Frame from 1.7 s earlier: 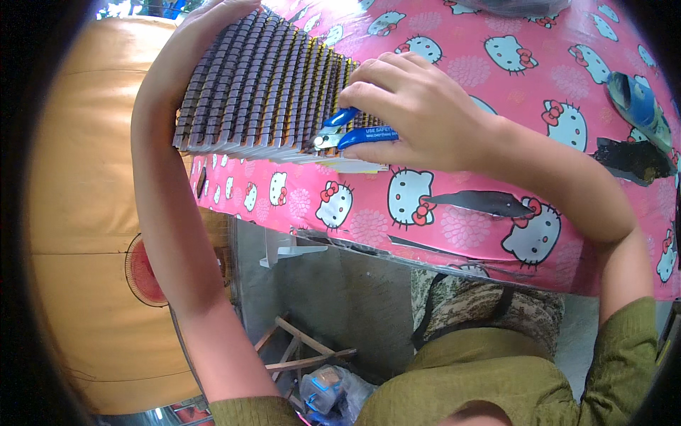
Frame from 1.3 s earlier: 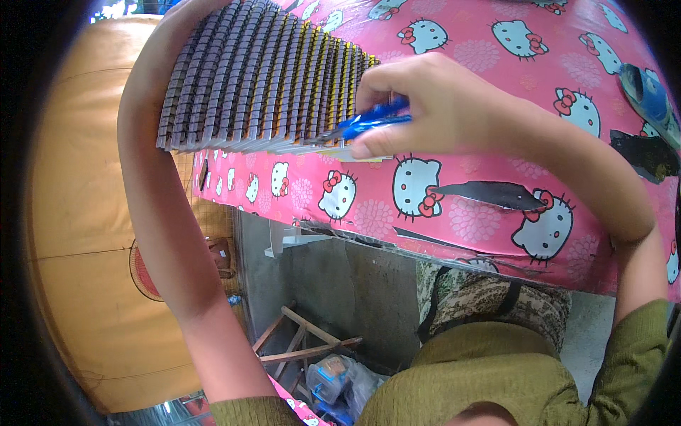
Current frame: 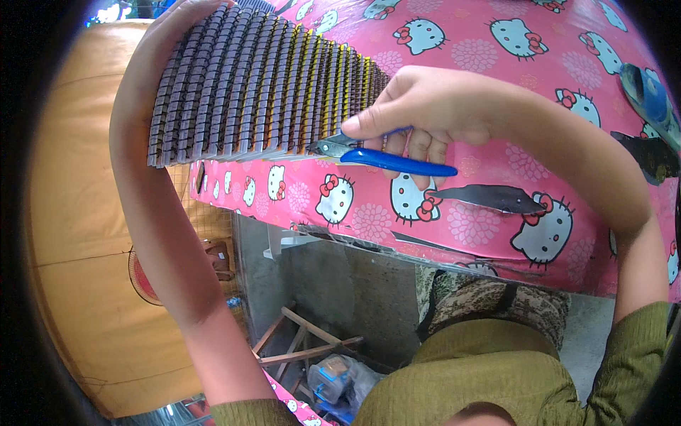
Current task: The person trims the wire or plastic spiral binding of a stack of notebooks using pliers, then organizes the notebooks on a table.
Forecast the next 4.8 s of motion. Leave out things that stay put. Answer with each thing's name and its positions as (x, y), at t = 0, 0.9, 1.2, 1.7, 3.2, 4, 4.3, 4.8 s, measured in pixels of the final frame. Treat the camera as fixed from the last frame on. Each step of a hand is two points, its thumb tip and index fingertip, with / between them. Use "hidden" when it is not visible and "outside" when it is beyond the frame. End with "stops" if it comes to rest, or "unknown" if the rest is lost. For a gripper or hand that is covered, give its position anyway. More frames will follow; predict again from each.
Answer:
blue-handled cutting pliers: (372, 151) (388, 134) (366, 131) (382, 132) (392, 132) (406, 149) (396, 133) (409, 149)
left hand: (198, 9)/outside (194, 9)/outside (198, 6)/outside (183, 22)/outside (176, 35)/(195, 10) stops
right hand: (356, 148)/(387, 146) (395, 147)/(395, 109) (376, 139)/(401, 130) (390, 147)/(397, 112) (402, 149)/(392, 114) (388, 145)/(427, 141) (410, 146)/(396, 109) (402, 151)/(425, 144)

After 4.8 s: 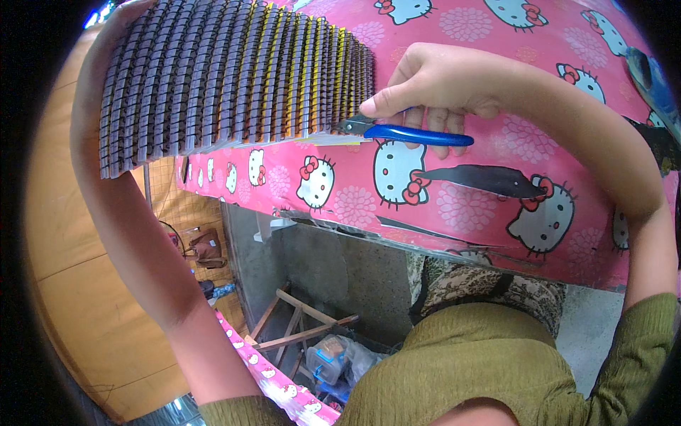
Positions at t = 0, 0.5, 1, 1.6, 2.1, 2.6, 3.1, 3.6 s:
blue-handled cutting pliers: (389, 129) (380, 115) (382, 115) (404, 113) (405, 127) (396, 120) (395, 117) (399, 121)
right hand: (382, 131)/(409, 122) (384, 129)/(397, 98) (397, 126)/(382, 87) (406, 129)/(408, 94) (383, 129)/(412, 115) (406, 133)/(394, 98) (402, 130)/(408, 99) (409, 134)/(403, 100)

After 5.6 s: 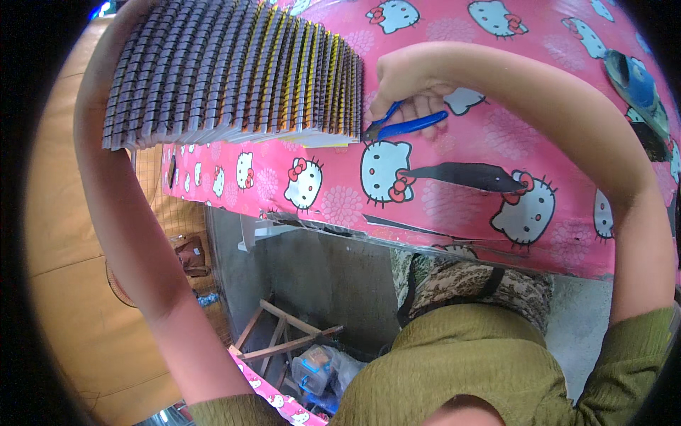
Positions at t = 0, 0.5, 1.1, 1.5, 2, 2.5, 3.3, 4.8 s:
blue-handled cutting pliers: (394, 124) (519, 91) (533, 88) stops
stack of yellow spiral notebooks: (234, 75) (234, 75) (293, 50) (299, 46) (314, 27) (322, 27) (293, 51) (245, 64)
left hand: (132, 21)/outside (57, 193)/(51, 161) (337, 143)/(291, 118) (331, 144)/(297, 121) (431, 158)/(360, 125) (276, 154)/(271, 149) (275, 141)/(301, 114) (159, 163)/(206, 90)
right hand: (365, 122)/(398, 126) (515, 113)/(520, 70) (375, 89)/(344, 48) (377, 85)/(358, 42) (435, 115)/(431, 101) (409, 20)/(381, 66) (348, 11)/(344, 52) (167, 81)/outside

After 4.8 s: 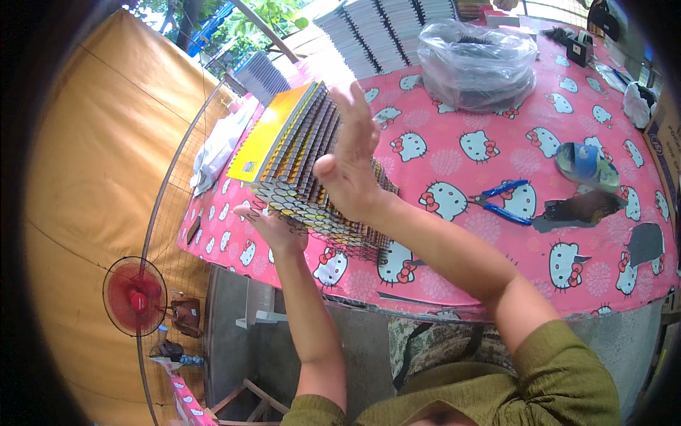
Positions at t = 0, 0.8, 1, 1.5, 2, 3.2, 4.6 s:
blue-handled cutting pliers: (498, 201) (487, 200) (471, 183) (324, 177) (328, 168) (351, 185) (354, 201)
bunch of black spiral offcuts: hidden hidden hidden hidden hidden (284, 203) (301, 219)
left hand: (230, 213)/(275, 174) (303, 186)/(263, 183) (300, 187)/(267, 184) (293, 194)/(277, 191) (288, 196)/(277, 200) (295, 201)/(274, 207) (314, 215)/(290, 210)
right hand: (311, 171)/(339, 91) (492, 217)/(499, 180) (472, 200)/(477, 178) (340, 188)/(340, 137) (342, 186)/(376, 139) (355, 201)/(397, 161) (360, 215)/(403, 182)

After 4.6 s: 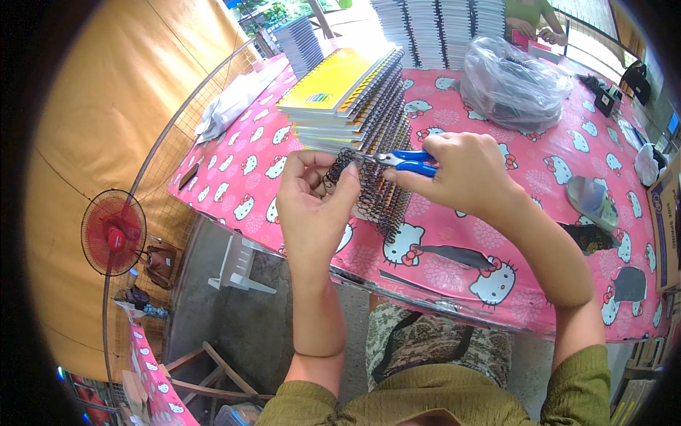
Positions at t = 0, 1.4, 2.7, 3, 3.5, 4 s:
blue-handled cutting pliers: (403, 162) (410, 181) (410, 196) (416, 194) (413, 199) (408, 202)
bunch of black spiral offcuts: (338, 168) (341, 187) (344, 200) (350, 205) stops
left hand: (355, 167)/(327, 158) (363, 184)/(338, 173) (365, 198)/(333, 183) (371, 203)/(336, 187) (363, 205)/(336, 196) (369, 207)/(337, 193)
right hand: (396, 181)/(440, 163) (404, 201)/(440, 181) (406, 214)/(436, 195) (408, 206)/(439, 180) (409, 216)/(432, 180) (405, 219)/(434, 196)

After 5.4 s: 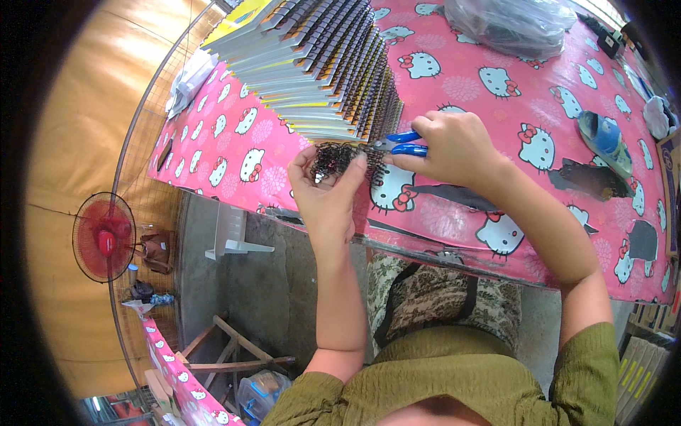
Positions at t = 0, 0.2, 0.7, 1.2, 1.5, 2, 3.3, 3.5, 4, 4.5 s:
blue-handled cutting pliers: (400, 144) (413, 147) (419, 148) (419, 150) (408, 157) (413, 160) (429, 149) (413, 150) (410, 159) (412, 159)
bunch of black spiral offcuts: (333, 161) (329, 164) (335, 166) (337, 168) (343, 168) (343, 172) (347, 173) (348, 173) stops
left hand: (356, 156)/(316, 146) (352, 161)/(316, 150) (358, 163)/(322, 156) (362, 166)/(327, 157) (365, 164)/(327, 156) (365, 167)/(329, 159) (377, 177)/(338, 164) (381, 175)/(338, 160) (376, 174)/(338, 162) (385, 175)/(340, 160)
right hand: (395, 162)/(428, 138) (403, 164)/(435, 139) (407, 162)/(438, 139) (408, 166)/(436, 139) (403, 172)/(433, 149) (411, 177)/(437, 155) (427, 165)/(438, 128) (417, 167)/(430, 130) (416, 174)/(442, 153) (418, 175)/(442, 155)

